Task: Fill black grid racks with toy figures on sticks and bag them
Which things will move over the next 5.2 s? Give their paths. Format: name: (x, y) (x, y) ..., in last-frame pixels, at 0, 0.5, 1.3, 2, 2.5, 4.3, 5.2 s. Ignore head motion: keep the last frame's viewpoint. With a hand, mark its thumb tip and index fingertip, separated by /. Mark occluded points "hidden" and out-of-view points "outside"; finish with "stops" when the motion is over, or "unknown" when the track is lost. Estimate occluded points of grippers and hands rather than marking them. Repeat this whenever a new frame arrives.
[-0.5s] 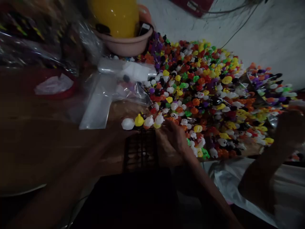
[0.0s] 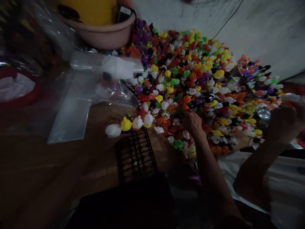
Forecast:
black grid rack: (136, 155) (136, 155) (136, 155) (136, 155) (128, 159) (136, 153) (136, 153)
round orange toy stick: hidden (159, 130) (149, 142) (146, 142) (135, 141) (122, 138) (122, 138)
right hand: (184, 118)/(181, 117) (178, 132)/(182, 131) (160, 149)/(159, 145) (160, 152)/(154, 147) (128, 148)/(127, 143) (192, 104)/(188, 102) (168, 144)/(164, 136)

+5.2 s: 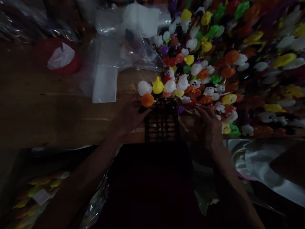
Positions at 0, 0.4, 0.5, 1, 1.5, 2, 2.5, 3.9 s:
black and purple toy stick: (176, 109) (178, 108) (177, 107) (174, 101) (175, 100) (171, 100) (165, 106) hidden
left hand: (151, 110)/(149, 106) (150, 109)/(149, 104) (150, 109)/(150, 103) (152, 109)/(153, 103) (153, 108)/(153, 102) (150, 109)/(152, 102) (147, 112)/(144, 103) (165, 115)/(166, 102)
right hand: (197, 116)/(194, 107) (185, 116)/(180, 110) (181, 116)/(179, 113) (160, 106)/(161, 110) (162, 107)/(161, 110) (158, 105)/(158, 109) (162, 110)/(159, 111) (196, 102)/(193, 101)

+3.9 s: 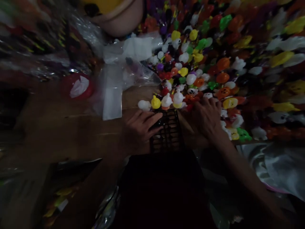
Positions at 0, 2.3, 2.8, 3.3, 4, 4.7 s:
orange pumpkin and white toy stick: hidden hidden hidden hidden (202, 103) (169, 123)
left hand: (161, 126)/(162, 115) (155, 125)/(155, 111) (172, 113)/(171, 92) (184, 144)/(192, 136) (169, 134)/(173, 123) (165, 140)/(167, 129)
right hand: (193, 109)/(191, 108) (152, 104)/(150, 98) unknown

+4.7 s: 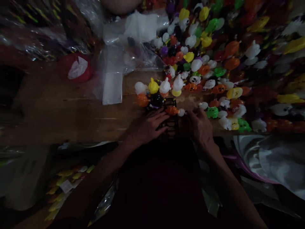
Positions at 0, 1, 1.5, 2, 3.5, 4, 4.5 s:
orange pumpkin and white toy stick: (173, 111) (196, 101) (187, 96) (170, 96) stops
left hand: (167, 127)/(170, 116) (168, 127)/(170, 117) (168, 127)/(167, 118) (168, 126)/(167, 120) (175, 112)/(178, 100) (170, 118)/(172, 109) (172, 118)/(174, 111)
right hand: (189, 118)/(186, 113) (181, 116)/(180, 115) (172, 107)/(172, 108) (167, 107)/(165, 109) (247, 86)/(239, 85) unknown

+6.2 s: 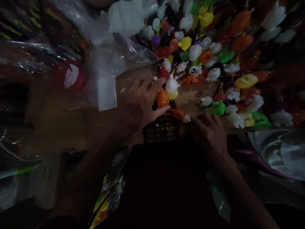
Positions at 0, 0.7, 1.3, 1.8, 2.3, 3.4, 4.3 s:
orange pumpkin and white toy stick: (178, 114) (180, 101) (174, 108) (187, 100) (200, 93) (192, 98) (183, 94)
left hand: (170, 107)/(166, 78) (122, 90)/(124, 91) (136, 121)/(134, 119) (151, 113)/(148, 111) (126, 123)/(127, 115) (167, 106)/(175, 88) (154, 125)/(151, 117)
right hand: (192, 123)/(188, 119) (191, 116)/(191, 112) (178, 123)/(179, 120) unknown

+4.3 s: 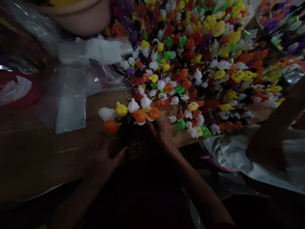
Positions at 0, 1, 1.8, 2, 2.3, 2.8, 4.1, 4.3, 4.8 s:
black grid rack: (138, 140) (138, 140) (138, 140) (140, 131) (139, 132) (138, 132) (140, 133) (137, 135) (136, 135)
orange pumpkin and white toy stick: (153, 114) (144, 98) stops
red toy stick: hidden hidden hidden hidden hidden hidden (105, 106) (108, 107) (111, 88)
left hand: (128, 142)/(126, 135) (125, 134)/(124, 129) (117, 130)/(118, 126) (120, 127)/(116, 118) (121, 117)/(120, 113) (124, 114)/(121, 109) (127, 113)/(127, 111) (127, 113)/(127, 108) (127, 113)/(128, 114)
right hand: (147, 123)/(144, 119) (169, 103)/(169, 104) (137, 134)/(137, 134) (131, 114)/(128, 116) unknown

